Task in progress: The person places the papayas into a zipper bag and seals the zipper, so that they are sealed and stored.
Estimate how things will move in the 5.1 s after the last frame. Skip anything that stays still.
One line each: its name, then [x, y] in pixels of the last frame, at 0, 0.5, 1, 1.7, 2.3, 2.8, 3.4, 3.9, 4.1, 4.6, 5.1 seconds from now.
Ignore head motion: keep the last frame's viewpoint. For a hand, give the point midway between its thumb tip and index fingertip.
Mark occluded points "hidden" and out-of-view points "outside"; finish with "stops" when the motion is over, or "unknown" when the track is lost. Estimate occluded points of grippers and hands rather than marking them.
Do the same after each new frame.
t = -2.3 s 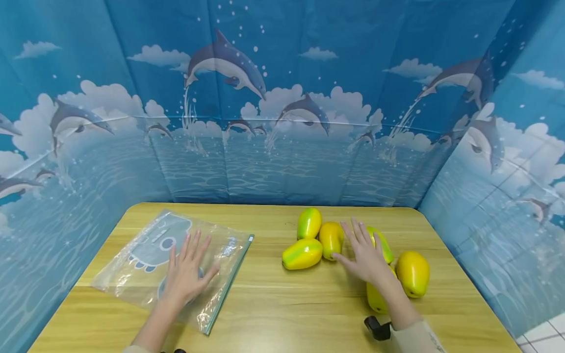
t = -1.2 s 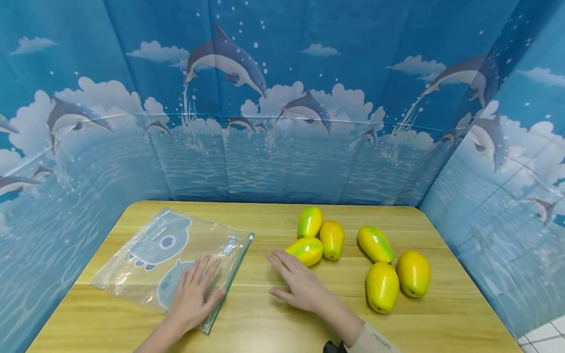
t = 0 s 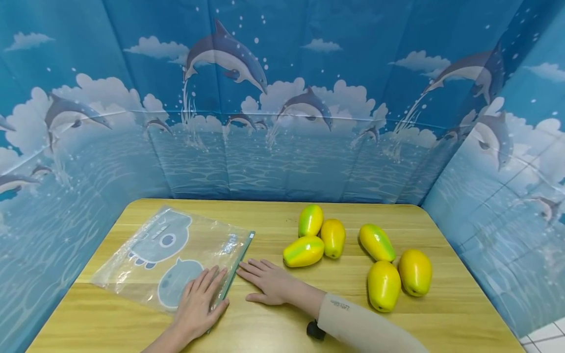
left hand: [236, 284] [238, 287] [238, 288] [234, 294] [231, 293] [227, 291] [223, 292] [221, 292] [221, 291] [220, 291] [218, 288]

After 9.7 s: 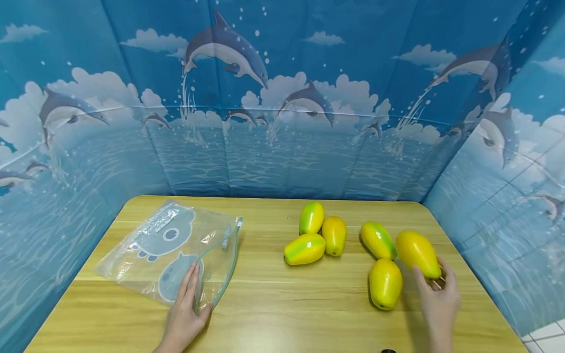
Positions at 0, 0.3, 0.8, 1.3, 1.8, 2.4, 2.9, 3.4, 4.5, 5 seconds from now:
yellow papaya: [418, 254] [393, 246] [336, 243] [291, 253] [250, 270] [224, 277] [217, 277] [215, 270] [204, 260] [201, 256]
right hand: [435, 262] [411, 254] [355, 250] [307, 258] [268, 271] [240, 276] [230, 276] [225, 270] [223, 262] [224, 259]

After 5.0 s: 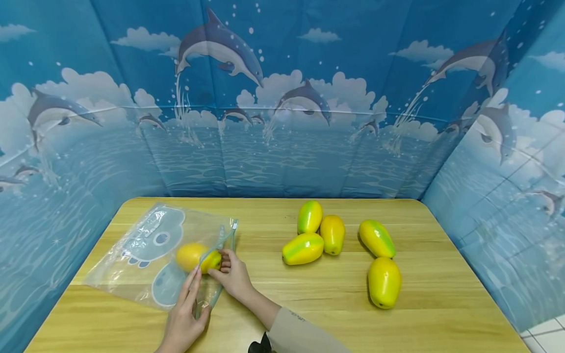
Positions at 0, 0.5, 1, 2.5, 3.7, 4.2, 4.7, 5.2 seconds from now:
yellow papaya: [384, 282] [384, 282] [384, 282] [384, 282] [386, 280] [387, 280] [382, 273] [347, 253]
right hand: [222, 260] [222, 259] [245, 255] [385, 280] [397, 287] [403, 286] [398, 280] [364, 259]

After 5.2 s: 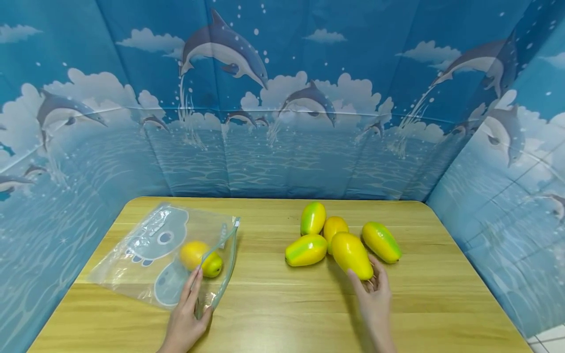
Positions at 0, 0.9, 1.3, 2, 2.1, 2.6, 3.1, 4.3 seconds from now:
yellow papaya: [351, 256] [267, 262] [246, 270] [224, 272] [223, 270] [219, 264] [211, 260] [202, 253]
right hand: [369, 263] [283, 266] [263, 271] [240, 273] [239, 271] [233, 264] [230, 264] [223, 257]

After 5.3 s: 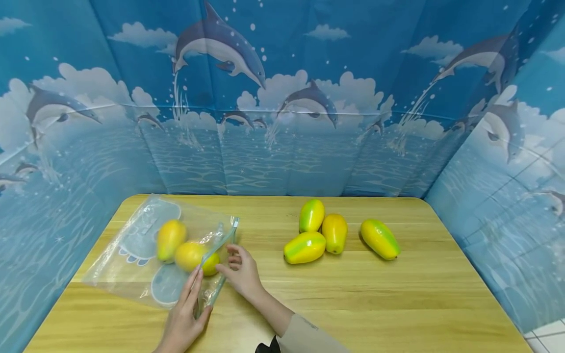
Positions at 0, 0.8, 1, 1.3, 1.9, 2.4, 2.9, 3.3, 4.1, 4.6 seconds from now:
yellow-green papaya: [380, 239] [380, 239] [380, 239] [380, 239] [380, 239] [381, 239] [380, 238] [381, 237] [375, 228] [333, 229]
right hand: [231, 255] [306, 230] [333, 225] [366, 226] [399, 240] [399, 244] [397, 242] [397, 242] [393, 233] [352, 234]

